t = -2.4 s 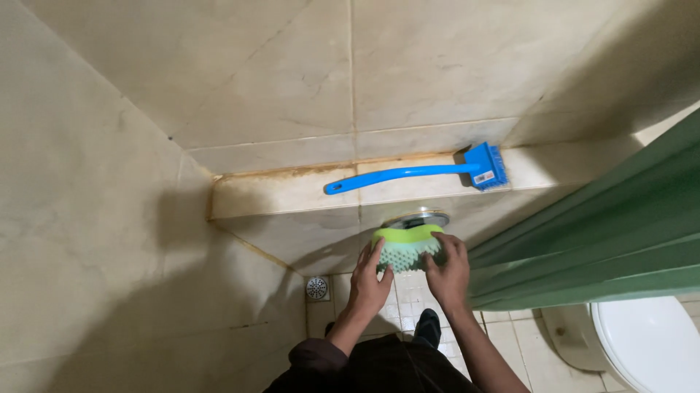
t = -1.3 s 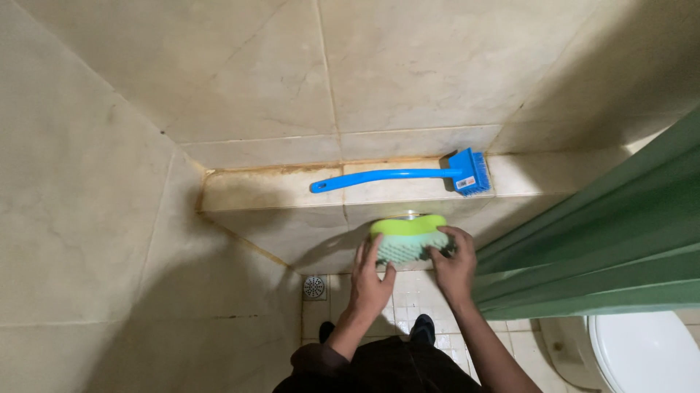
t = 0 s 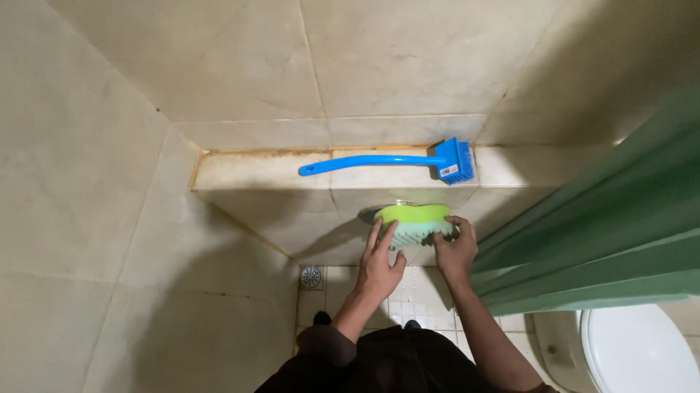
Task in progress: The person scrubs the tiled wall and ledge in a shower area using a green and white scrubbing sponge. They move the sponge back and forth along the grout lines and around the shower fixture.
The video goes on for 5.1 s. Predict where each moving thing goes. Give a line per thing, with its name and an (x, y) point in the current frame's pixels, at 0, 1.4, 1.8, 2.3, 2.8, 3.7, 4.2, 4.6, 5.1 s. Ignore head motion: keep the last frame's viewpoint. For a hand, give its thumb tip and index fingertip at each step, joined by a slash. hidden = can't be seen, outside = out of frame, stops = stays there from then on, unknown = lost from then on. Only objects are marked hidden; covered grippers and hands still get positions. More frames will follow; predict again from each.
green and white scrubbing sponge: (416, 225) (407, 275) (419, 285) (438, 260) (422, 228) (411, 252) (397, 250) (415, 257) (406, 256)
left hand: (401, 254)/(394, 221) (393, 305)/(384, 272) (397, 312)/(388, 285) (430, 293)/(428, 266) (416, 254)/(419, 236) (408, 271)/(403, 262) (383, 269)/(384, 254) (406, 269)/(404, 259) (389, 271)/(396, 255)
right hand: (437, 233)/(449, 220) (427, 288)/(435, 264) (416, 309)/(450, 276) (446, 275)/(462, 247) (428, 245)/(437, 224) (417, 262)/(426, 252) (409, 263)/(406, 254) (426, 266)/(433, 258) (417, 268)/(414, 258)

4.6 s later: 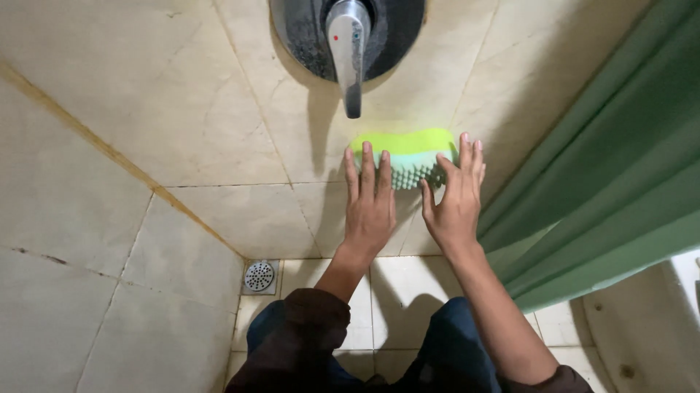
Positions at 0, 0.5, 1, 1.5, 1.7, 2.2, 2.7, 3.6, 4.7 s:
green and white scrubbing sponge: (406, 158) (388, 164) (373, 180) (372, 198) (374, 183) (384, 150) (450, 156) (429, 178) (357, 181)
left hand: (390, 190)/(385, 152) (359, 202)/(369, 156) (345, 214)/(356, 175) (355, 220)/(357, 193) (354, 202)/(353, 175) (359, 172)/(359, 138) (426, 176)/(435, 143) (397, 201)/(406, 172) (325, 199)/(327, 174)
right hand: (426, 182)/(441, 155) (410, 191)/(404, 161) (395, 204)/(386, 179) (392, 215)/(387, 195) (398, 200)/(393, 179) (416, 175)/(402, 145) (480, 177)/(475, 151) (450, 198)/(442, 175) (385, 198)/(372, 174)

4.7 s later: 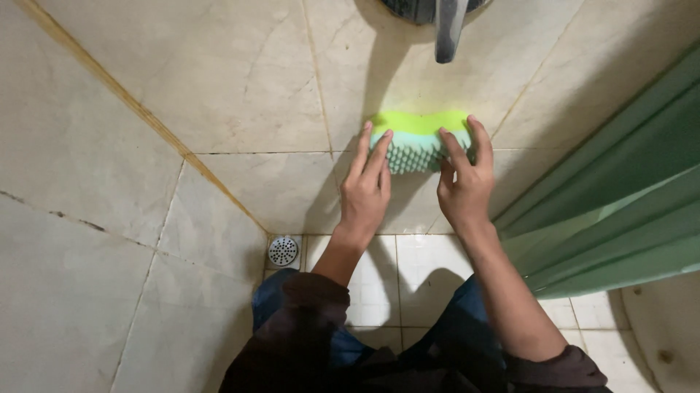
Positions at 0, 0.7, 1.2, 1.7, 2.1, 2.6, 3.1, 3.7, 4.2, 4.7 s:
green and white scrubbing sponge: (422, 140) (417, 156) (411, 174) (420, 143) (396, 137) (336, 83) (299, 41) (327, 130) (341, 164) (376, 167)
left hand: (382, 161)/(389, 132) (392, 182)/(400, 148) (388, 198)/(394, 167) (390, 173)/(388, 136) (367, 164)/(361, 130) (309, 113)/(291, 68) (287, 89)/(244, 27) (307, 158)/(294, 127) (320, 187)/(312, 164) (357, 187)/(351, 157)
right hand: (451, 160)/(442, 132) (445, 176)/(435, 150) (434, 190)/(428, 169) (447, 160)/(443, 139) (425, 156)/(419, 130) (382, 109)/(383, 71) (350, 69)/(348, 30) (362, 154)/(355, 120) (366, 184)/(364, 158) (402, 187)/(403, 158)

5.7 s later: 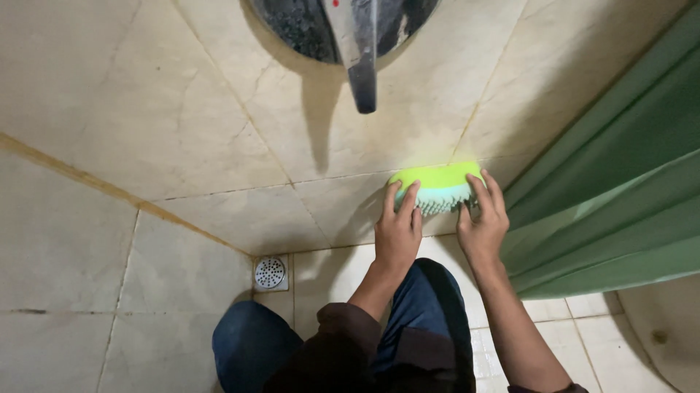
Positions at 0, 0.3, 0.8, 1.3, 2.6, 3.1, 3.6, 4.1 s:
green and white scrubbing sponge: (437, 188) (414, 192) (343, 199) (310, 204) (290, 161) (298, 175) (307, 191) (295, 183)
left hand: (419, 210)/(417, 182) (392, 211)/(390, 185) (321, 219)/(315, 193) (292, 224)/(284, 198) (278, 195)/(273, 162) (282, 211)/(280, 175) (291, 220)/(293, 190) (282, 213)/(277, 185)
right hand: (465, 205)/(471, 177) (441, 209)/(444, 179) (369, 211)/(363, 186) (337, 215)/(327, 190) (324, 192)/(306, 156) (328, 204)/(309, 171) (331, 216)/(316, 188) (323, 204)/(308, 180)

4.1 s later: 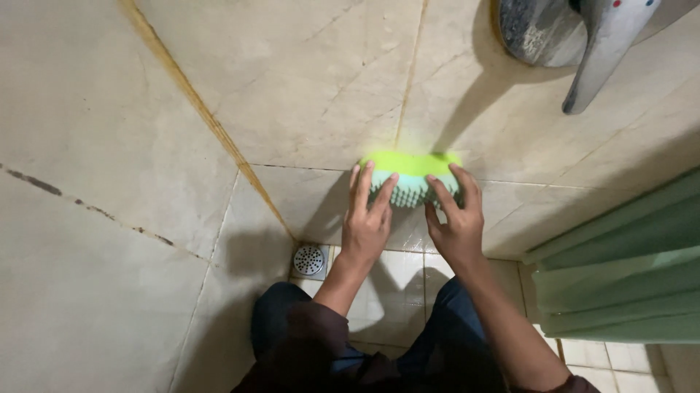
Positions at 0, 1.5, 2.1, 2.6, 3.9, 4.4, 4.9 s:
green and white scrubbing sponge: (410, 178) (385, 146) (389, 189) (419, 200) (499, 218) (449, 216) (434, 223)
left hand: (385, 204)/(397, 176) (365, 178)/(362, 142) (363, 211)/(368, 187) (394, 216)/(402, 196) (467, 232)/(482, 213) (420, 231)/(433, 212) (408, 237)/(418, 220)
right hand: (430, 203)/(429, 177) (413, 178)/(415, 151) (409, 215)/(412, 195) (443, 223)/(446, 206) (506, 237)/(523, 211) (461, 236)/(467, 208) (448, 240)/(451, 215)

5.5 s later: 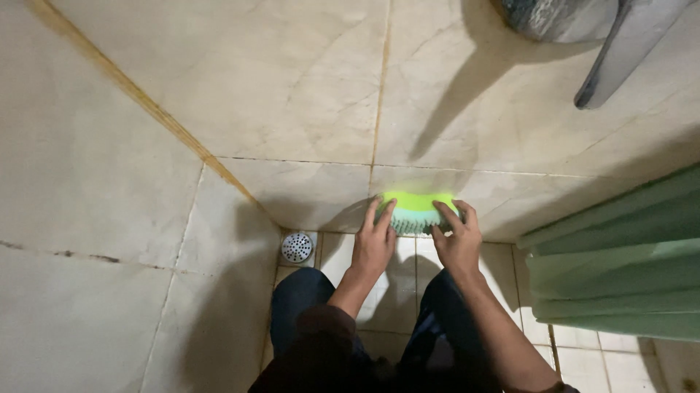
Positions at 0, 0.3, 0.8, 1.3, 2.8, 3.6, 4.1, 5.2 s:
green and white scrubbing sponge: (419, 213) (418, 199) (382, 185) (343, 194) (308, 62) outside (321, 58) (330, 112)
left hand: (391, 229)/(394, 199) (385, 216)/(388, 187) (346, 201)/(348, 175) (315, 212)/(311, 188) (279, 107)/(221, 63) (275, 50)/outside (300, 127)/(264, 64) (305, 152)/(292, 107)
right hand: (433, 227)/(436, 203) (437, 215)/(441, 191) (403, 203)/(406, 175) (362, 215)/(360, 186) (357, 105)/(359, 65) (399, 40)/outside (371, 104)/(341, 62) (374, 147)/(349, 104)

